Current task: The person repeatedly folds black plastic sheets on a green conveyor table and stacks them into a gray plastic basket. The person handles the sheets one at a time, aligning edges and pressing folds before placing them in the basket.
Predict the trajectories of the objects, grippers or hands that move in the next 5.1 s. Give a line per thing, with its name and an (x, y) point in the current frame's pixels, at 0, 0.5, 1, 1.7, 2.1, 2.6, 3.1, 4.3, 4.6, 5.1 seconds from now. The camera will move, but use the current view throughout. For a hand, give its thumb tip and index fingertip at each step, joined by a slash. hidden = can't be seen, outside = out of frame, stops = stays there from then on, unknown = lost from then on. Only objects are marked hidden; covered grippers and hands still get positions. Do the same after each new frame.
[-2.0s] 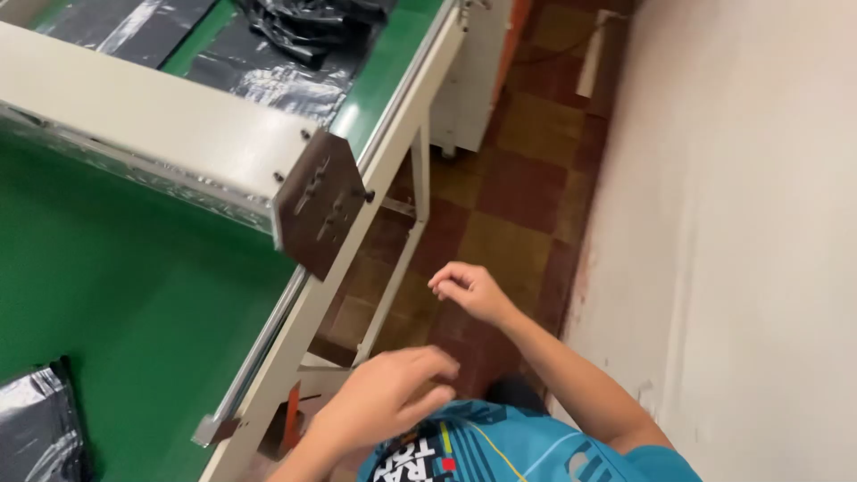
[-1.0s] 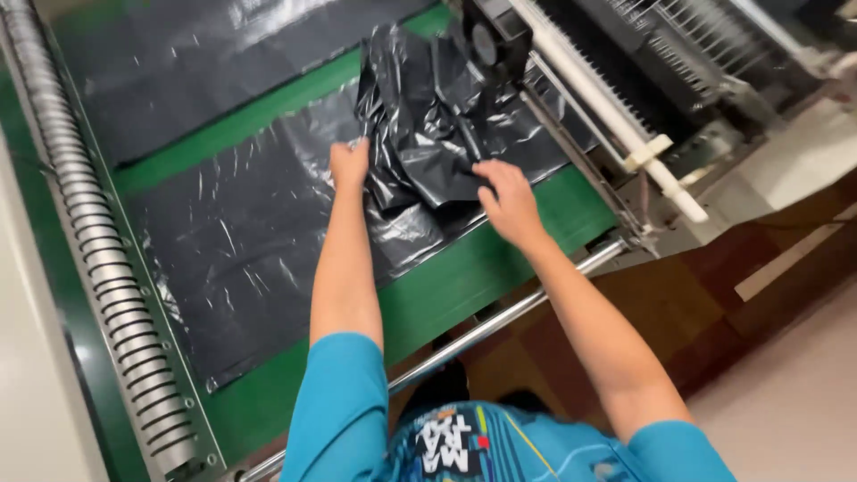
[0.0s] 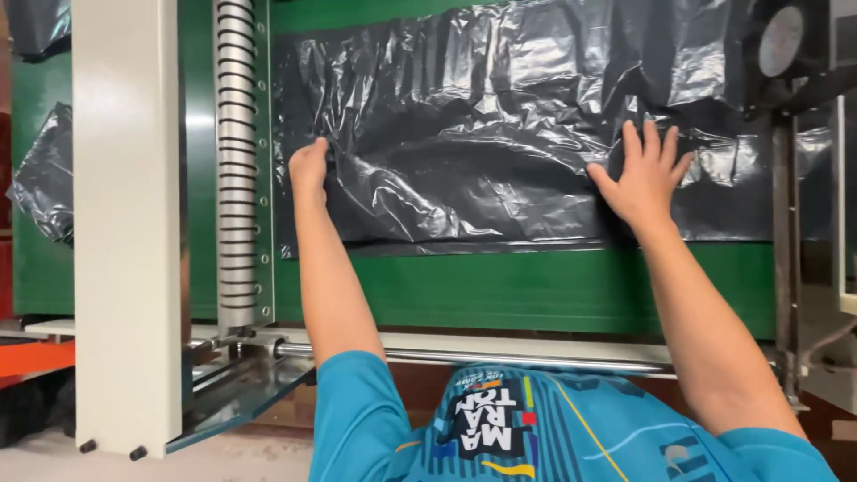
black plastic sheet: (489, 127) (501, 135) (496, 131) (519, 127) (481, 138) (515, 130) (526, 117) (460, 156) stops
left hand: (325, 137)/(322, 145) (299, 118)/(294, 118) (462, 121)/(438, 85) (349, 161)/(312, 145) (351, 169)/(319, 157) (431, 145)/(397, 120) (425, 136)/(392, 111) (401, 435)/(403, 393) outside outside
right hand: (591, 170)/(627, 127) (579, 185)/(626, 134) (603, 96)/(645, 51) (581, 86)/(609, 41) (594, 137)/(627, 95) (718, 38)/(794, 10) (771, 104)/(844, 105) (558, 278)/(587, 264) (340, 481)/(348, 461) outside

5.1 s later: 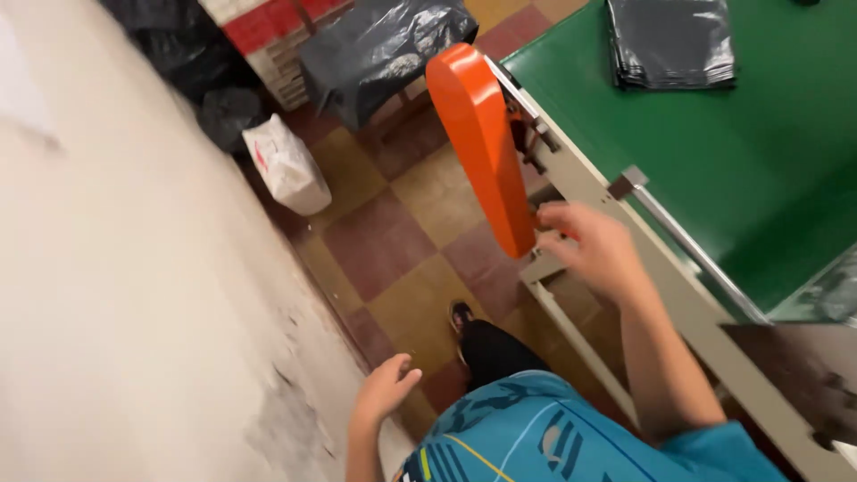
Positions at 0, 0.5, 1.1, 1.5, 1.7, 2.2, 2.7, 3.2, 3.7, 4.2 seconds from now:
folded black plastic sheet: (672, 43) (681, 32) (677, 59) (667, 65) (655, 82) (693, 25) stops
left hand: (418, 373)/(409, 360) (320, 191)/(316, 186) outside outside outside outside outside outside outside outside
right hand: (545, 242)/(542, 221) (657, 46)/(680, 68) (666, 79)/(673, 104) (655, 80)/(671, 112) (655, 93)/(660, 122) outside outside outside outside outside

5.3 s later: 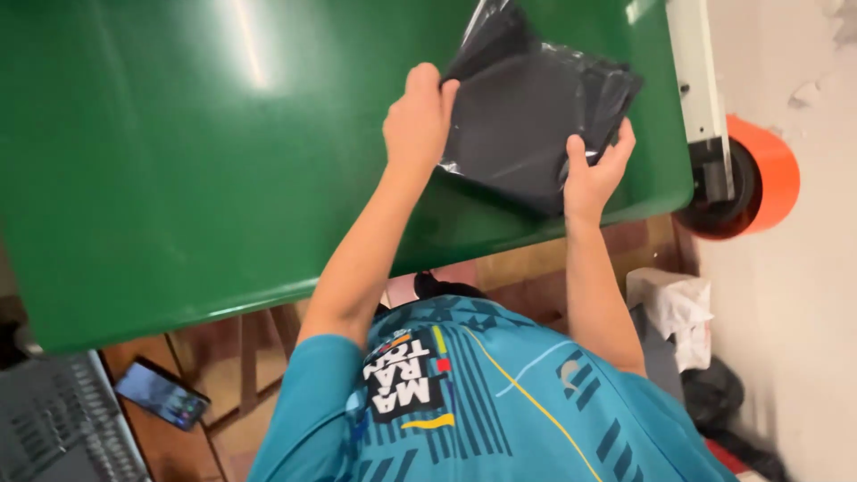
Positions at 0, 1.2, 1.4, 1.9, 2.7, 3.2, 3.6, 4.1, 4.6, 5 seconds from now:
black plastic sheet: outside outside outside outside outside outside outside outside outside (493, 106)
black plastic sheet: outside outside outside outside outside outside outside outside outside (216, 283)
folded black plastic sheet: (569, 134) (297, 229) (223, 264) outside outside outside stops
folded black plastic sheet: (522, 120) (281, 231) (208, 267) outside outside outside stops
smartphone: (163, 394) (149, 398) (143, 396) (155, 395) stops
left hand: (454, 84)/(432, 93) (150, 377)/(92, 388) (144, 391)/(97, 401) outside outside outside/(157, 472) (211, 418)/(201, 400) (212, 375)/(233, 355) (195, 359)/(224, 323) (202, 364)/(226, 344)
right hand: (577, 137)/(622, 118) (281, 234)/(274, 218) (188, 280)/(176, 263) outside outside (148, 378)/(108, 388) (160, 381)/(142, 392) (333, 338)/(334, 326) (481, 284)/(463, 275) (507, 271)/(490, 253)

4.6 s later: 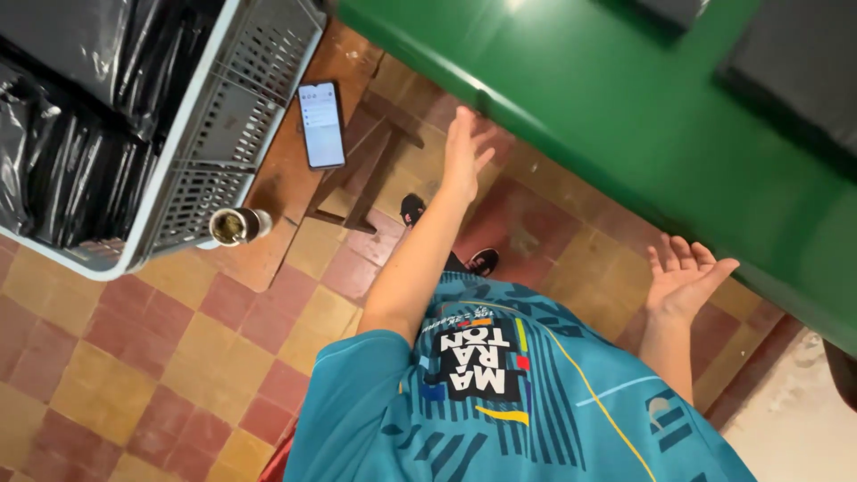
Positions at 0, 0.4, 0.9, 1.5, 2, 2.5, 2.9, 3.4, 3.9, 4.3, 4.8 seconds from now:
black plastic sheet: (797, 67) (777, 167) outside (848, 118) stops
black plastic sheet: (663, 11) (534, 69) outside outside outside outside outside outside outside outside (608, 31)
left hand: (459, 111)/(475, 111) (453, 121)/(470, 126) (446, 125)/(443, 118) outside outside outside outside outside outside outside (588, 60)/(576, 65)
right hand: (735, 265)/(696, 250) (744, 279)/(723, 256) (749, 173)/outside (756, 45)/(752, 57) outside outside outside outside outside outside (550, 116)/(550, 96)

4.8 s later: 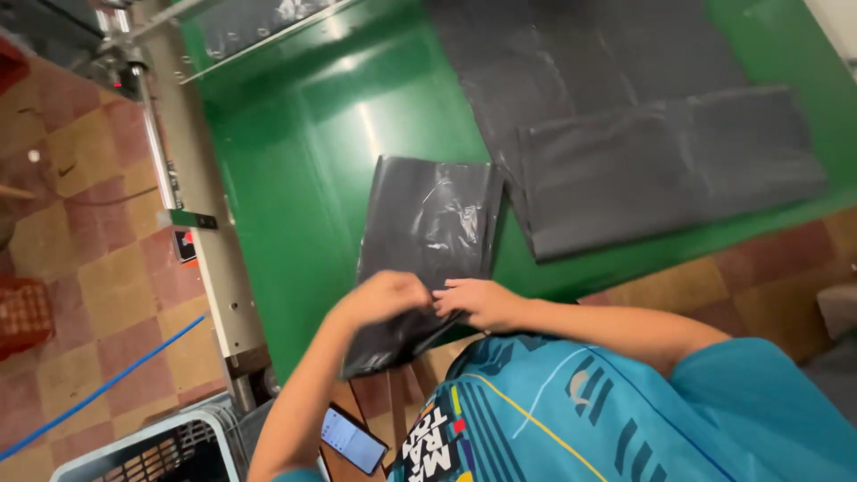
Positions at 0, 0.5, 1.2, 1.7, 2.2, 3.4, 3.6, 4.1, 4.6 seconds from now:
black plastic sheet: (623, 114) (623, 114) (595, 94) (790, 187) (630, 131) (628, 156) (610, 175) (624, 173) (611, 176)
black plastic sheet: (426, 248) (412, 252) (405, 262) stops
left hand: (429, 299)/(428, 301) (363, 265)/(350, 273) (583, 171)/(523, 144) (810, 375)/(802, 369) (532, 77)/(530, 86) (483, 105)/(535, 108) (479, 147)/(505, 146) (650, 134)/(635, 104) (595, 256)/(590, 238)
right hand: (452, 319)/(438, 314) (619, 193)/(610, 175) (813, 163)/(799, 150) outside outside (748, 58)/(743, 50) (770, 151)/(760, 150) (638, 142)/(630, 100) (664, 159)/(666, 117)

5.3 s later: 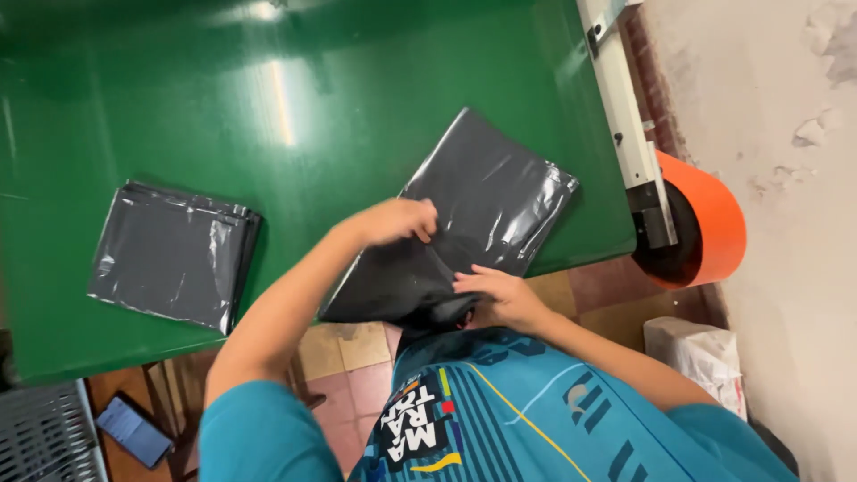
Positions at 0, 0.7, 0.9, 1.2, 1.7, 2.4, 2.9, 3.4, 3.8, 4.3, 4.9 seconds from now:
black plastic sheet: (462, 228) (510, 188) (488, 201) (244, 229) (235, 209) (38, 368) outside outside stops
black plastic sheet: (174, 254) (174, 254) (174, 254) (174, 254) (208, 287) outside outside hidden hidden hidden hidden
black plastic sheet: outside outside outside outside outside outside outside outside outside (95, 298) outside
black plastic sheet: outside outside outside outside outside outside outside outside outside (407, 202) (268, 201)
left hand: (427, 215)/(434, 226) (447, 165)/(432, 156) (396, 232)/(377, 229) (78, 251)/(69, 256) (138, 206)/(112, 207) outside outside outside (140, 360)/(162, 360) outside/(90, 451) outside
right hand: (463, 327)/(456, 289) (532, 247)/(526, 236) (511, 233)/(504, 232) (251, 247)/(258, 225) (223, 217)/(234, 210) outside outside (123, 450)/(139, 448) (404, 309)/(398, 303) (455, 347)/(464, 330) (172, 388)/(166, 367)

